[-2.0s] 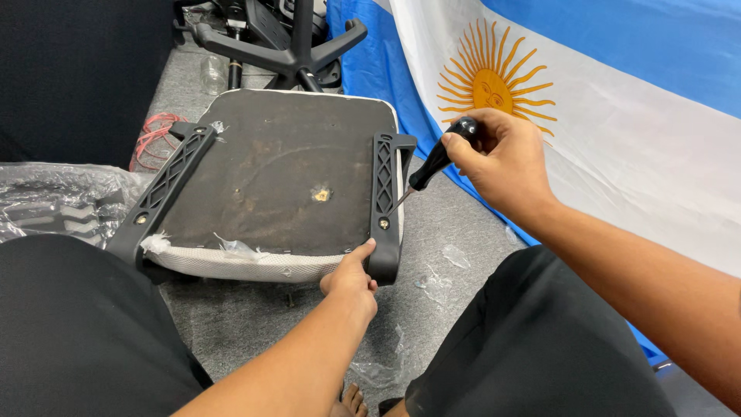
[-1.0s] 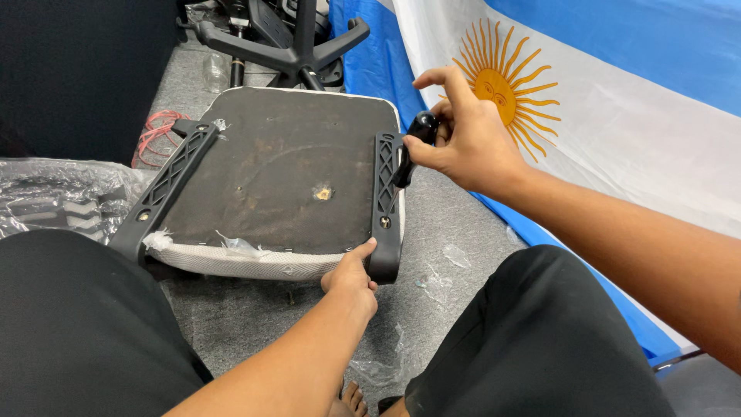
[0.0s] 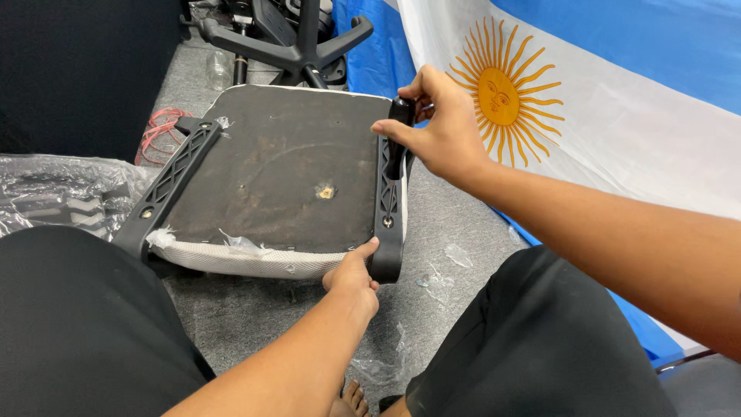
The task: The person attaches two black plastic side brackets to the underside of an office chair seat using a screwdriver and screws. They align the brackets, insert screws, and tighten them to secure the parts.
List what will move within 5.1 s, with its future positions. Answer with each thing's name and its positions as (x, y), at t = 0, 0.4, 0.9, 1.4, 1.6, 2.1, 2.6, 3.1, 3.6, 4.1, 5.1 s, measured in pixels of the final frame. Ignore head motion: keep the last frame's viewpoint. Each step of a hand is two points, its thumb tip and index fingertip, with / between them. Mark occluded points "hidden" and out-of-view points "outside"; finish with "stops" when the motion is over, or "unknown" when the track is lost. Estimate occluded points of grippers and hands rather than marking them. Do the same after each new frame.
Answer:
left hand: (376, 240)/(363, 257) (376, 240)/(363, 256) (375, 241)/(363, 256) (375, 241)/(362, 257) (375, 240)/(363, 256) (376, 241)/(362, 257) (376, 241)/(363, 258) (376, 240)/(364, 257) (376, 240)/(363, 257) (375, 240)/(363, 259) (324, 228)/(338, 259)
right hand: (381, 127)/(408, 99) (375, 133)/(402, 102) (388, 122)/(410, 101) (383, 128)/(409, 105) (386, 127)/(407, 101) (392, 121)/(411, 99) (388, 125)/(422, 111) (387, 125)/(415, 106) (390, 130)/(418, 110) (390, 125)/(410, 111) (400, 120)/(411, 101)

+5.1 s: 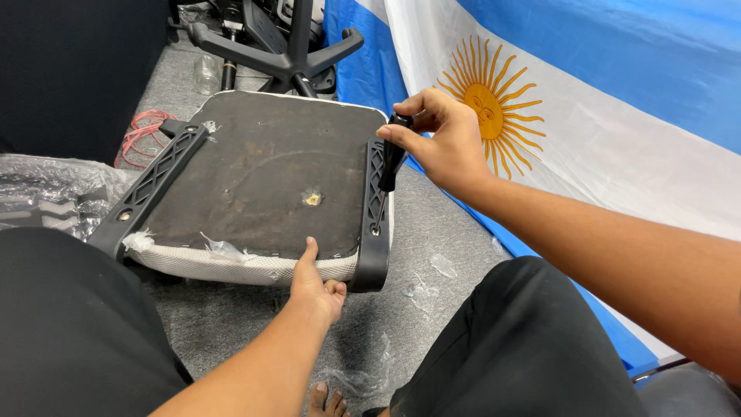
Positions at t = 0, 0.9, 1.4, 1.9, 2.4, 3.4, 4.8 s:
right hand: (389, 130)/(400, 112) (389, 121)/(404, 108) (393, 136)/(413, 114) (395, 122)/(414, 121) (391, 121)/(400, 108) (394, 131)/(410, 119) (398, 129)/(416, 117)

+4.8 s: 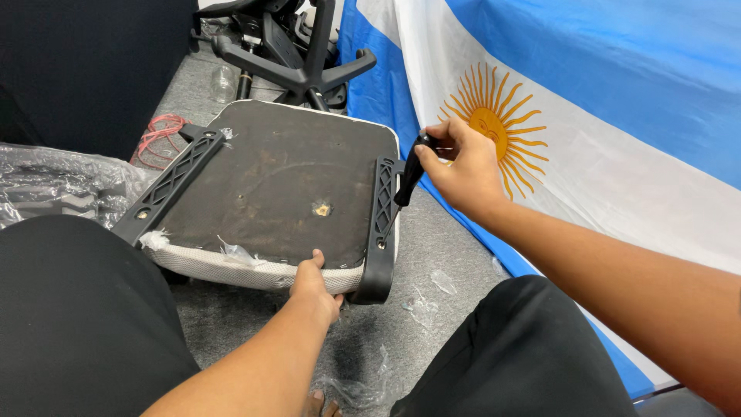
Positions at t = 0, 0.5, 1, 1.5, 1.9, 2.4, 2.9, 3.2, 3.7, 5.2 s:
right hand: (413, 146)/(430, 136) (408, 147)/(426, 137) (409, 152)/(432, 141) (405, 150)/(429, 149) (408, 156)/(437, 155) (415, 150)/(434, 147) (421, 150)/(433, 139) (411, 152)/(428, 142) (402, 146)/(416, 140) (404, 152)/(427, 150)

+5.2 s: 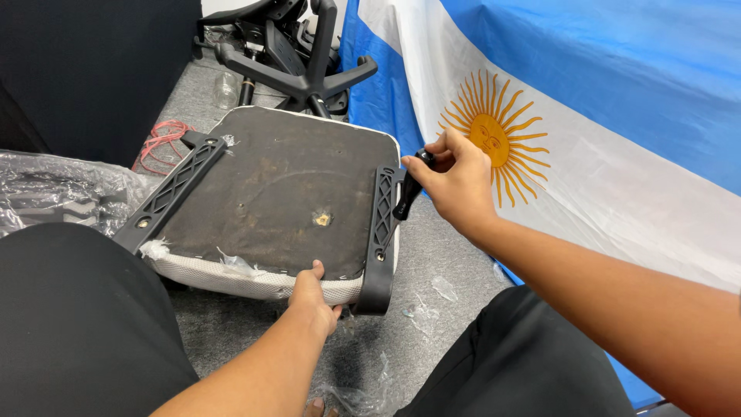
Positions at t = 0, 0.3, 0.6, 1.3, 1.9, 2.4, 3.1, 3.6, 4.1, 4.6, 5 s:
right hand: (409, 162)/(431, 160) (408, 162)/(426, 155) (409, 160)/(428, 161) (405, 165)/(431, 164) (408, 171)/(428, 158) (400, 166)/(427, 160) (404, 168)/(429, 161) (403, 165)/(425, 154) (400, 168)/(420, 154) (395, 171)/(422, 161) (395, 171)/(419, 160)

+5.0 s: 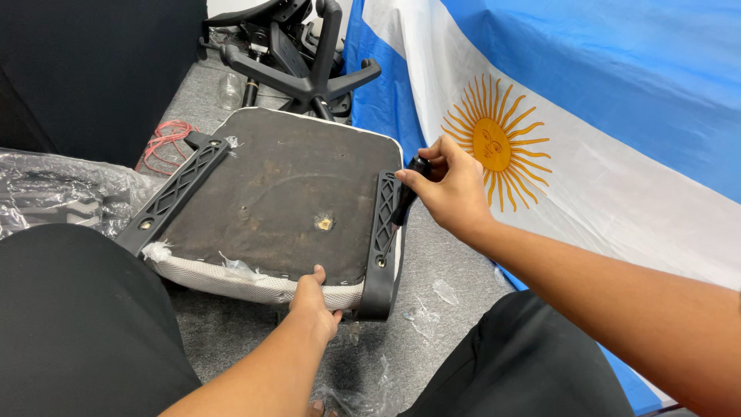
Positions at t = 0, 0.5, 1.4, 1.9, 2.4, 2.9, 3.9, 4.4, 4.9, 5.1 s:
black-handled screwdriver: (405, 202) (396, 204) (396, 204) (404, 208) (400, 206) (393, 208) (443, 226) (419, 303) (411, 320) (405, 342)
office chair seat with black side brackets: (293, 204) (293, 205) (293, 205) (292, 205) (292, 206) (290, 205) (293, 208) (293, 212) (291, 222) (298, 231)
left hand: (319, 266)/(319, 286) (320, 267)/(319, 285) (319, 267)/(317, 287) (318, 268)/(316, 290) (319, 266)/(317, 284) (317, 268)/(315, 289) (313, 276)/(318, 290) (293, 285)/(300, 306) (279, 293)/(253, 314) (269, 297)/(264, 307)
right hand: (400, 175)/(424, 165) (386, 184)/(413, 164) (390, 181)/(412, 165) (391, 180)/(426, 167) (404, 182)/(401, 153) (389, 180)/(401, 160) (473, 193)/(483, 194) (390, 225)/(399, 252) (370, 248)/(374, 270) (369, 262)/(373, 283)

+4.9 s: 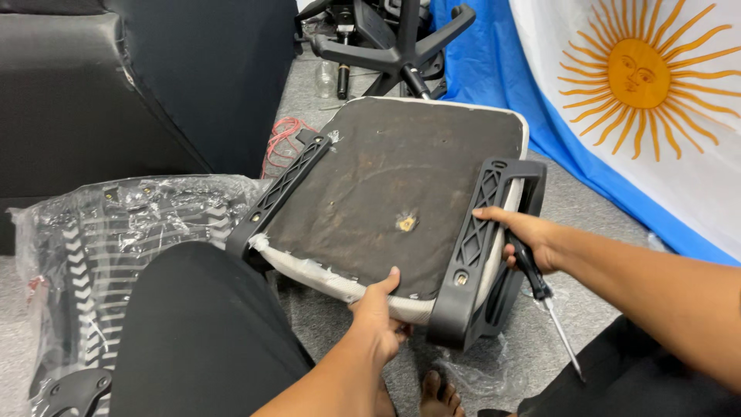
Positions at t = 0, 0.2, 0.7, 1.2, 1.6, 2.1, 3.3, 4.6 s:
black-handled screwdriver: (536, 281) (533, 305) (511, 327) (509, 343) (530, 347) (531, 313) (467, 235) outside
office chair seat with black side brackets: (391, 202) (399, 209) (413, 208) (413, 215) (409, 212) (405, 215) (410, 198) (410, 198)
left hand: (394, 269)/(377, 290) (387, 273)/(385, 282) (363, 266)/(369, 280) (358, 278)/(351, 290) (358, 284)/(346, 292) (370, 286)/(321, 270) (433, 214)/(456, 212) outside
right hand: (476, 213)/(485, 235) (477, 227)/(485, 248) (464, 242)/(472, 265) (456, 271)/(472, 294) (461, 280)/(475, 308) (480, 243)/(489, 259) (538, 232)/(513, 230) outside

